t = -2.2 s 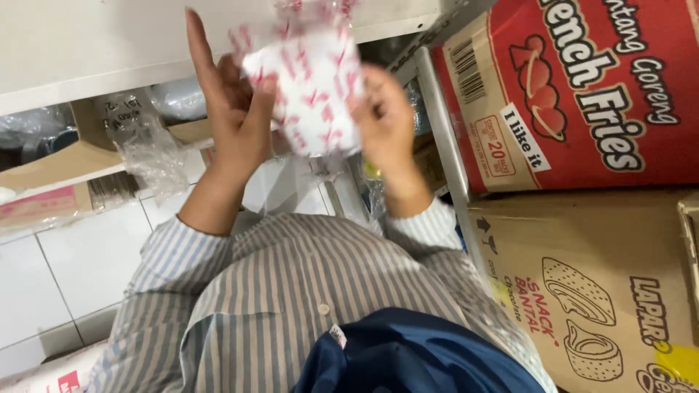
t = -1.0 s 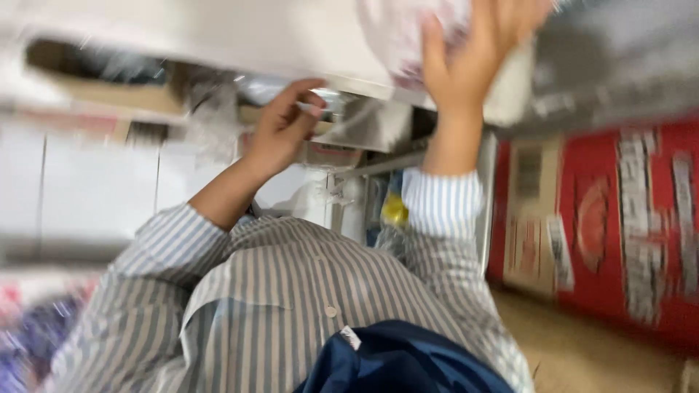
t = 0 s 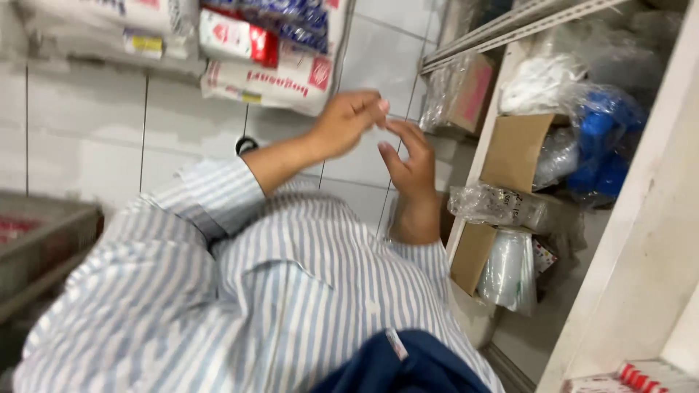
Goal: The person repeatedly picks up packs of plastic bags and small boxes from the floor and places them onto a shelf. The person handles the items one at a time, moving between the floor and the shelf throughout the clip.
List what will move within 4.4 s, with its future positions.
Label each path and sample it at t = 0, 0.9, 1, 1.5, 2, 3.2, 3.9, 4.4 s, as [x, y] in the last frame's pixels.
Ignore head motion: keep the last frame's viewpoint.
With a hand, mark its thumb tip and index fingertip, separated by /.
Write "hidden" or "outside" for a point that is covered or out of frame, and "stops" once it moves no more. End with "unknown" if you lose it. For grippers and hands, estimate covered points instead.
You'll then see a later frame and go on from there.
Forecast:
white and red Tomat plastic bag pack: [238, 38] [238, 38] [238, 38] [232, 37] [235, 40] [211, 103] [311, 68] [535, 134]
left hand: [379, 101]/[376, 124] [140, 111]/[152, 106] [151, 117]/[164, 113] [179, 126]/[191, 122] [189, 127]/[197, 121] [190, 91]/[229, 92] [267, 42]/[330, 50] [514, 85]/[547, 118]
right hand: [380, 145]/[385, 124] [255, 69]/[246, 53] [254, 66]/[246, 50] [251, 60]/[244, 37] [257, 60]/[247, 41] [220, 111]/[217, 108] [332, 33]/outside [487, 181]/[555, 162]

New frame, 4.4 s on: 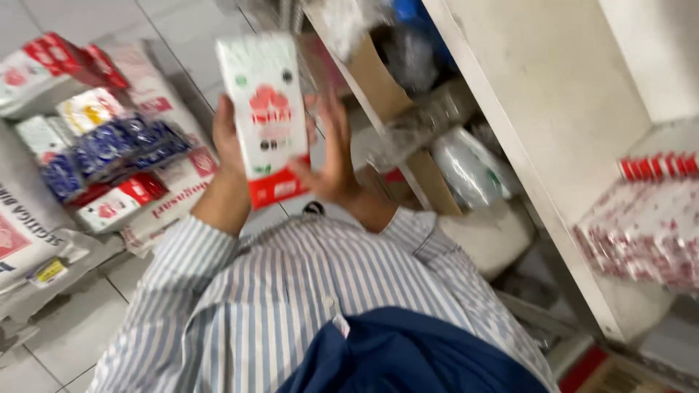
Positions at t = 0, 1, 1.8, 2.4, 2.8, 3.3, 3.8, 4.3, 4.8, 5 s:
white and red Tomat plastic bag pack: [266, 118] [498, 62] [578, 119] [613, 149] [610, 151] [614, 144] [621, 133] stops
left hand: [216, 100]/[283, 87] [511, 7]/outside [573, 107]/[581, 108] [560, 126]/[571, 124] [560, 126]/[570, 130] [503, 121]/[516, 118] [324, 101]/[343, 88] [65, 166]/[70, 143] [44, 253]/[39, 247] [81, 260]/[78, 256]
right hand: [282, 178]/[308, 119] [527, 95]/[491, 44] [510, 133]/[564, 108] [583, 134]/[604, 119] [582, 149]/[595, 123] unknown

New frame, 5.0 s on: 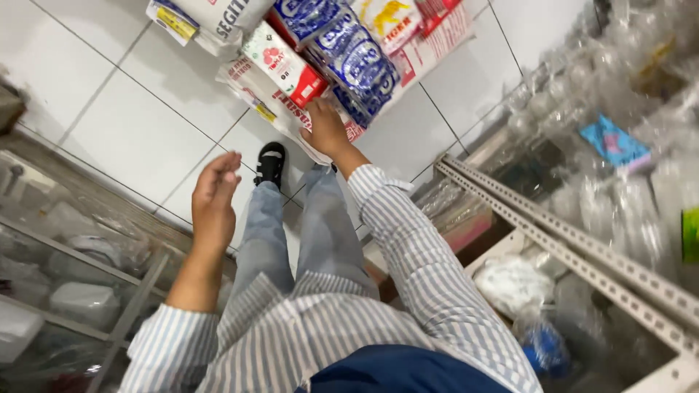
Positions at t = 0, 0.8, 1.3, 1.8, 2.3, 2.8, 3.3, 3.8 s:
white and red Tomat plastic bag pack: [282, 66] [277, 66] [272, 166] [353, 247] [509, 366] outside outside outside
left hand: [232, 174]/[233, 156] [258, 203]/[258, 188] [249, 173]/[266, 154] [294, 253]/[383, 231] [506, 368]/[531, 375] outside outside outside
right hand: [301, 132]/[305, 106] [291, 103]/[290, 61] [297, 215]/[287, 175] [292, 314]/[296, 283] outside outside outside outside

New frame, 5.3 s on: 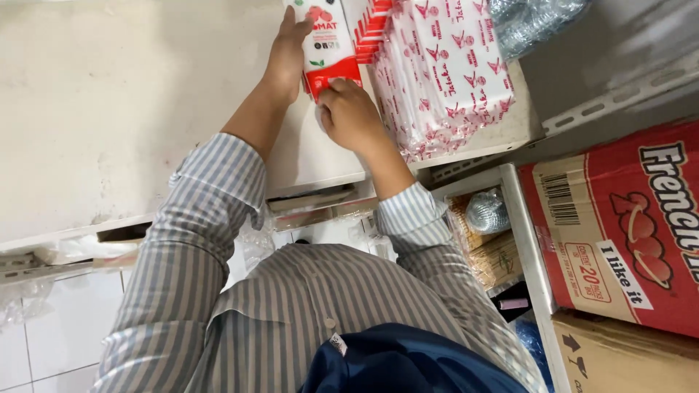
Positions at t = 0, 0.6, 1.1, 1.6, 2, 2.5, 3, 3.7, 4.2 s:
left hand: [308, 21]/[293, 7] [265, 44]/[281, 47] outside/[108, 352] outside outside outside outside outside outside
right hand: [323, 108]/[322, 100] [321, 114]/[308, 89] [184, 284]/[161, 294] outside outside outside outside outside outside

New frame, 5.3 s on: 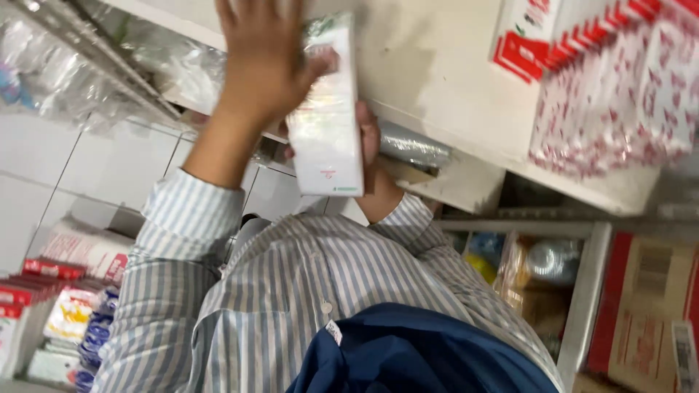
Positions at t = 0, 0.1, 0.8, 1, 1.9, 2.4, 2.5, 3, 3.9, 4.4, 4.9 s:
white and red Tomat plastic bag pack: [325, 107] [345, 103] [390, 82] [433, 92] [527, 15] [522, 24] outside stops
left hand: [329, 63]/outside [331, 48]/outside [373, 49]/[408, 61] [423, 63]/[446, 61] outside outside/[516, 6] outside [243, 96]/[237, 50] outside outside outside
right hand: [376, 103]/[319, 88] [390, 105]/[331, 89] [368, 161]/[411, 141] [425, 159]/[437, 139] [490, 85]/[496, 65] [481, 88]/[491, 61] [479, 90]/[488, 65] [347, 137]/[329, 112] outside [179, 358]/[162, 359] [178, 355]/[153, 361]

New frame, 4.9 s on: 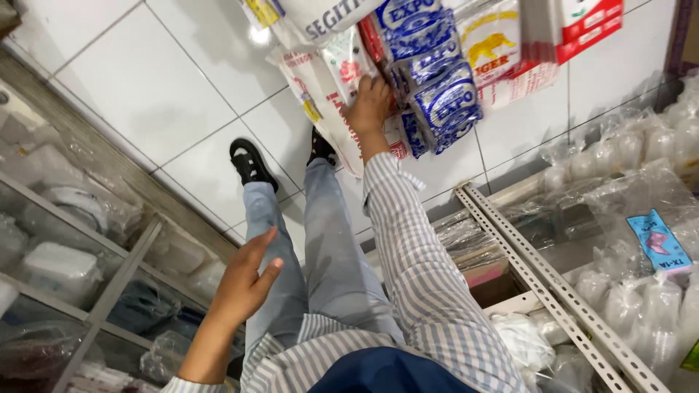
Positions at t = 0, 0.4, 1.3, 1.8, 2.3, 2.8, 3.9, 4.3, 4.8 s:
white and red Tomat plastic bag pack: [349, 68] [344, 174] outside outside outside outside outside outside outside
left hand: [281, 263]/[272, 231] [307, 252]/[306, 220] outside outside outside outside outside outside outside
right hand: [344, 108]/[363, 81] [347, 210]/[354, 179] outside outside outside outside outside outside outside

